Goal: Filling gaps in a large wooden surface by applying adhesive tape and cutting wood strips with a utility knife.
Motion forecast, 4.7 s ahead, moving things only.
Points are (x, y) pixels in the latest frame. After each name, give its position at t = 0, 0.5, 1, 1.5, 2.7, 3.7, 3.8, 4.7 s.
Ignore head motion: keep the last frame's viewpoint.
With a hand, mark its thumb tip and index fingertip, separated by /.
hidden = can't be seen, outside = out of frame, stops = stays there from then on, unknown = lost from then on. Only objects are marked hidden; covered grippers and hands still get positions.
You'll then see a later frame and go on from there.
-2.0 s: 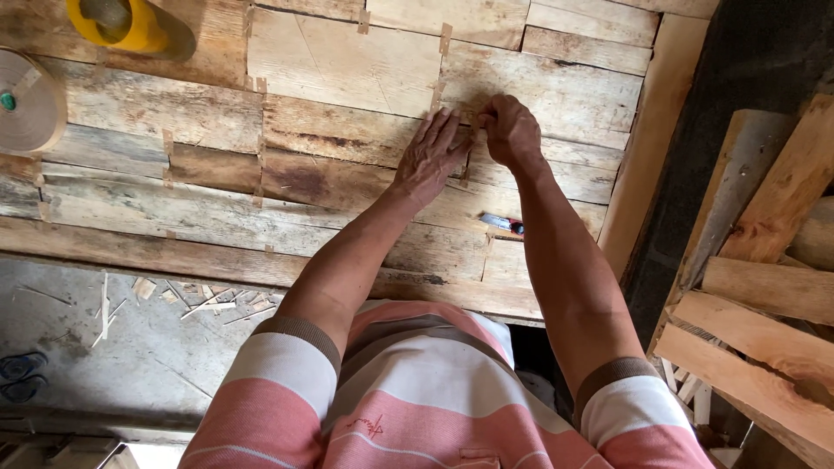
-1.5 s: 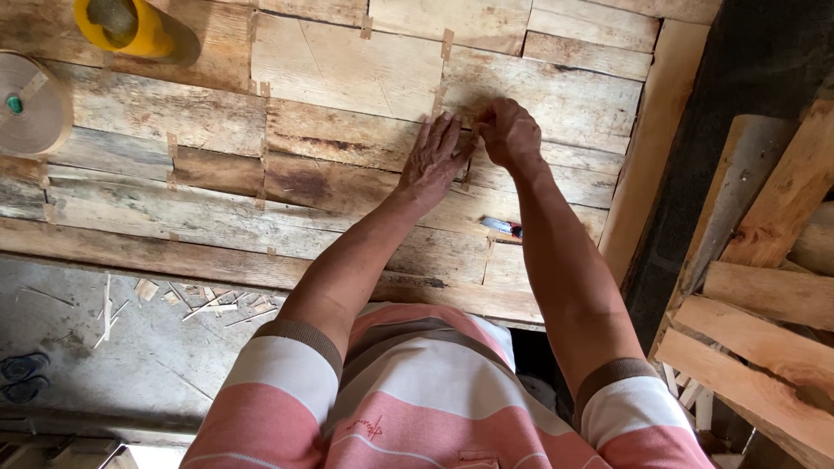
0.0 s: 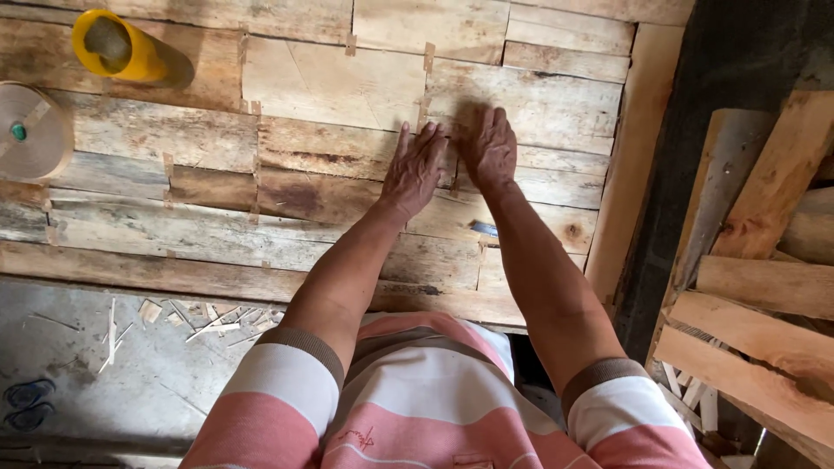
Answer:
red utility knife: (487, 229) (487, 229) (487, 229) (487, 229) (487, 229) (507, 216) (510, 215) (460, 225)
left hand: (441, 164)/(447, 127) (433, 165)/(446, 146) (442, 159)/(457, 133) (434, 169)/(460, 120) (443, 267)/(437, 232) (277, 265)/(285, 277) (270, 269)/(286, 284) (4, 127)/outside
right hand: (457, 138)/(482, 107) (523, 170)/(528, 145) (545, 172)/(589, 145) (544, 174)/(588, 145) (551, 172)/(598, 141) (510, 254)/(507, 233) (510, 256)/(505, 236) (381, 262)/(387, 250)

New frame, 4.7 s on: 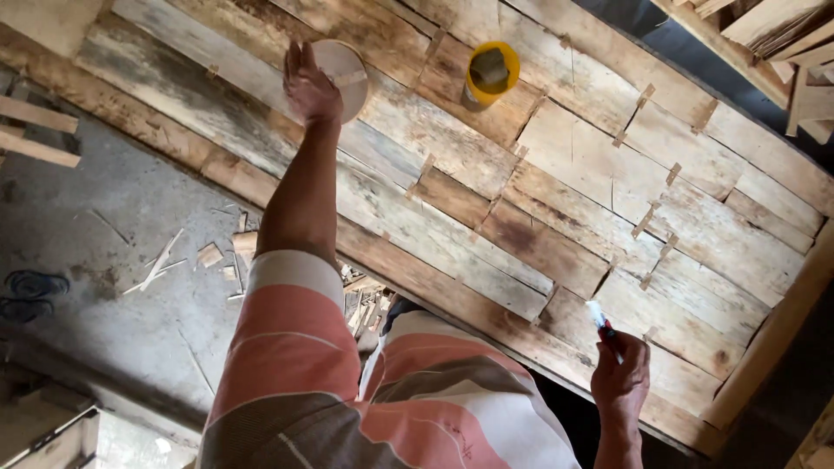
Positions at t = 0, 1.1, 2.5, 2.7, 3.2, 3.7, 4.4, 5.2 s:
red utility knife: (606, 332) (458, 223) (328, 148) (328, 149) (335, 157) (426, 189) (441, 197) (466, 211)
roll of brown paper tape: (335, 81) (335, 81) (310, 77) (311, 75) (315, 84) (336, 98) stops
strip of perforated brown tape: hidden (348, 164) (329, 175) (326, 176) (329, 195) (352, 166) (442, 178) (494, 78)
left hand: (314, 61)/(307, 42) (328, 161)/(320, 165) (325, 166)/(317, 134) (321, 167)/(319, 135) (325, 170)/(329, 142) (332, 186)/(321, 137) (431, 129)/(435, 124) (462, 42)/(434, 43)
right hand: (602, 343)/(618, 338) (464, 239)/(468, 228) (367, 152)/(345, 140) (362, 154)/(353, 145) (357, 167)/(360, 157) (447, 199)/(442, 182) (455, 175)/(434, 202) (506, 114)/(512, 113)

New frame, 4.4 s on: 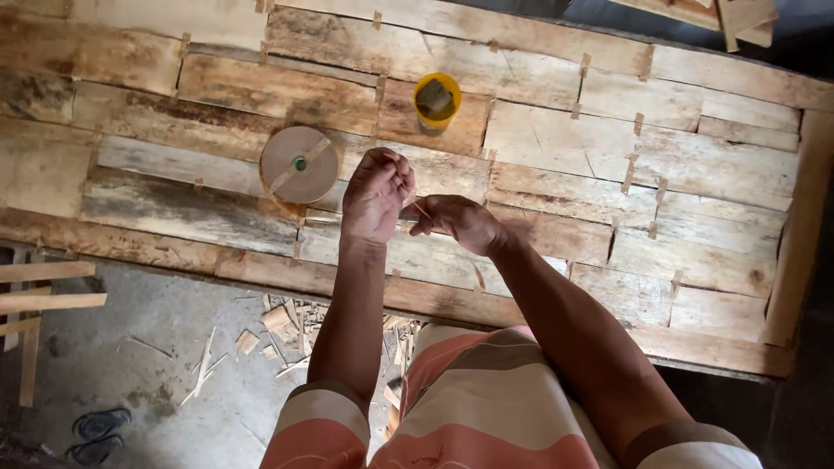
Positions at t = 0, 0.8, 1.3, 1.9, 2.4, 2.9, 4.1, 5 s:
red utility knife: (422, 221) (449, 228) stops
strip of perforated brown tape: (417, 206) (431, 96) (422, 93) (479, 144) (433, 105) (437, 113) (357, 116) (473, 88)
left hand: (390, 167)/(391, 161) (388, 78)/(365, 86) (447, 113)/(401, 122) (438, 108)/(395, 118) (378, 125)/(426, 126) (407, 103)/(407, 119) (313, 100)/(308, 112) (421, 84)/(413, 90)
right hand: (428, 197)/(419, 229) (454, 123)/(460, 120) (452, 124)/(470, 117) (514, 163)/(525, 158) (460, 97)/(462, 85) (488, 108)/(489, 102) (436, 161)/(431, 104) (533, 96)/(547, 30)

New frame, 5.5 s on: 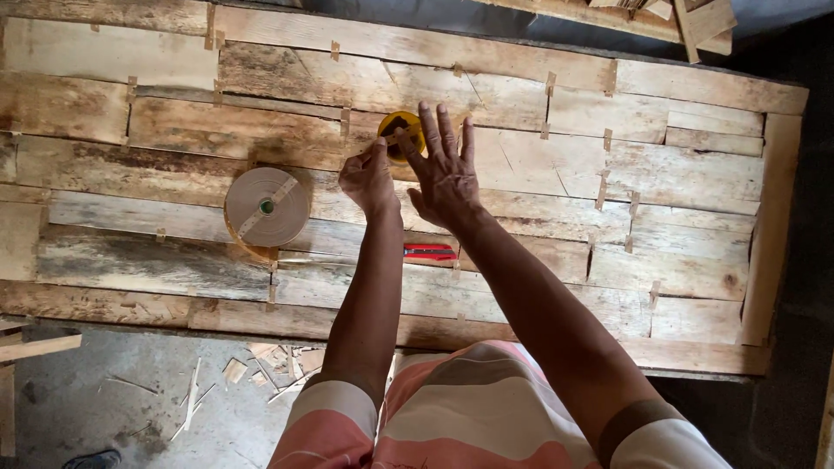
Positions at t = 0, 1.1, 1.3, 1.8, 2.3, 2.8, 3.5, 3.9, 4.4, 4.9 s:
red utility knife: (427, 251) (427, 251) (401, 248) (402, 251) (558, 232) (720, 296) (738, 337) (767, 326) (745, 318) (716, 303)
strip of perforated brown tape: (392, 139) (102, 245) (106, 274) (328, 263) (516, 243) (653, 254) hidden hidden (671, 328) (669, 325)
left hand: (379, 139)/(378, 144) (70, 250)/(61, 259) (124, 267)/(115, 266) (324, 241)/(326, 246) (542, 245)/(514, 257) (677, 279)/(640, 280) (656, 320)/(645, 303) (643, 331)/(638, 315) (670, 347)/(663, 332) (677, 348)/(659, 331)
right hand: (409, 192)/(401, 127) (417, 194)/(407, 139) (411, 248)/(406, 229) (408, 254)/(406, 239) (539, 242)/(535, 229) (668, 294)/(679, 297) (701, 342)/(705, 344) (741, 336)/(751, 327) (728, 325)/(722, 315) (714, 319)/(691, 290)

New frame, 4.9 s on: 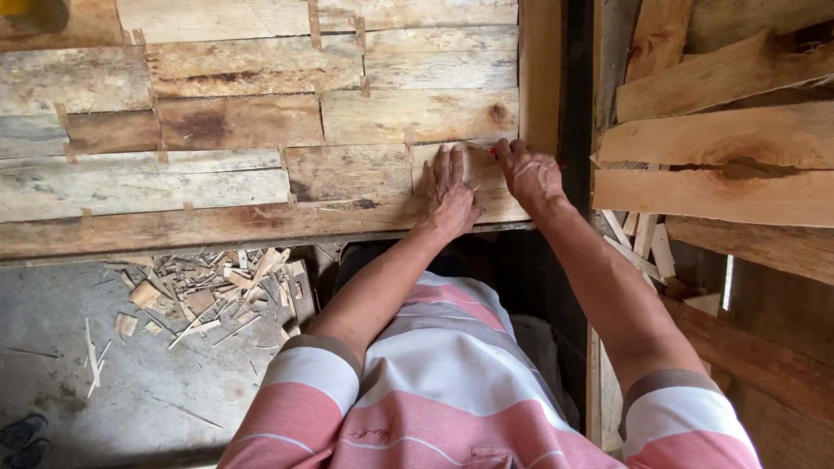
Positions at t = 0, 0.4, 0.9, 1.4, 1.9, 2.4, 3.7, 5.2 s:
red utility knife: (496, 152) (492, 146) (495, 146) (502, 148) (515, 145) hidden (530, 142) hidden
strip of perforated brown tape: (474, 190) (472, 182) (471, 183) (468, 182) hidden hidden hidden (383, 195)
left hand: (483, 215)/(466, 200) (484, 220)/(470, 192) (484, 220)/(470, 184) (480, 220)/(467, 183) (471, 221)/(458, 188) (473, 222)/(456, 192) (470, 199)/(447, 189) (333, 169)/(391, 198)
right hand: (531, 171)/(503, 140) (537, 161)/(503, 133) (527, 157)/(505, 132) (526, 159)/(506, 131) (542, 166)/(531, 138) (547, 177)/(551, 150) (513, 150)/(509, 140) (403, 168)/(392, 143)

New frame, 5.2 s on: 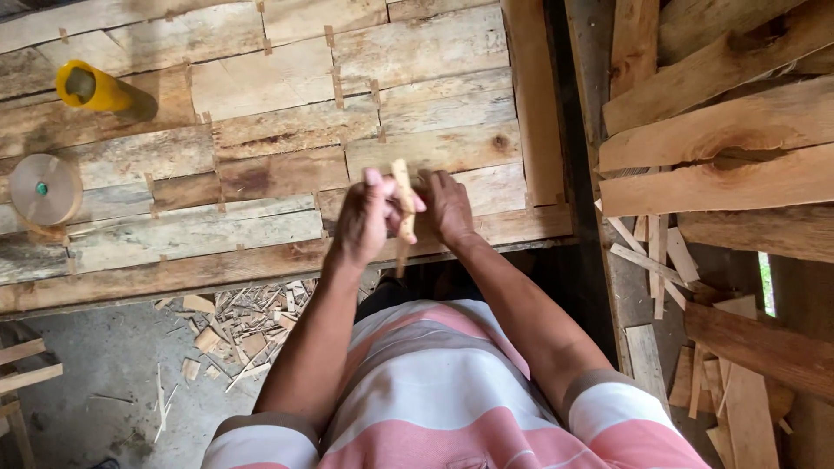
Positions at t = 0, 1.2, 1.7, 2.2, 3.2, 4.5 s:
strip of perforated brown tape: (404, 202) (513, 232) (552, 211) (511, 199) (519, 199) (521, 191)
left hand: (362, 178)/(412, 208) (473, 146)/(504, 194) (547, 237)/(551, 229) (512, 179)/(516, 180) (500, 164)/(501, 168) (513, 166)/(519, 174)
right hand: (428, 194)/(418, 173) (534, 220)/(547, 206) (564, 180)/(581, 147) (513, 137)/(509, 139) (505, 154)/(518, 136) (500, 157)/(525, 114)

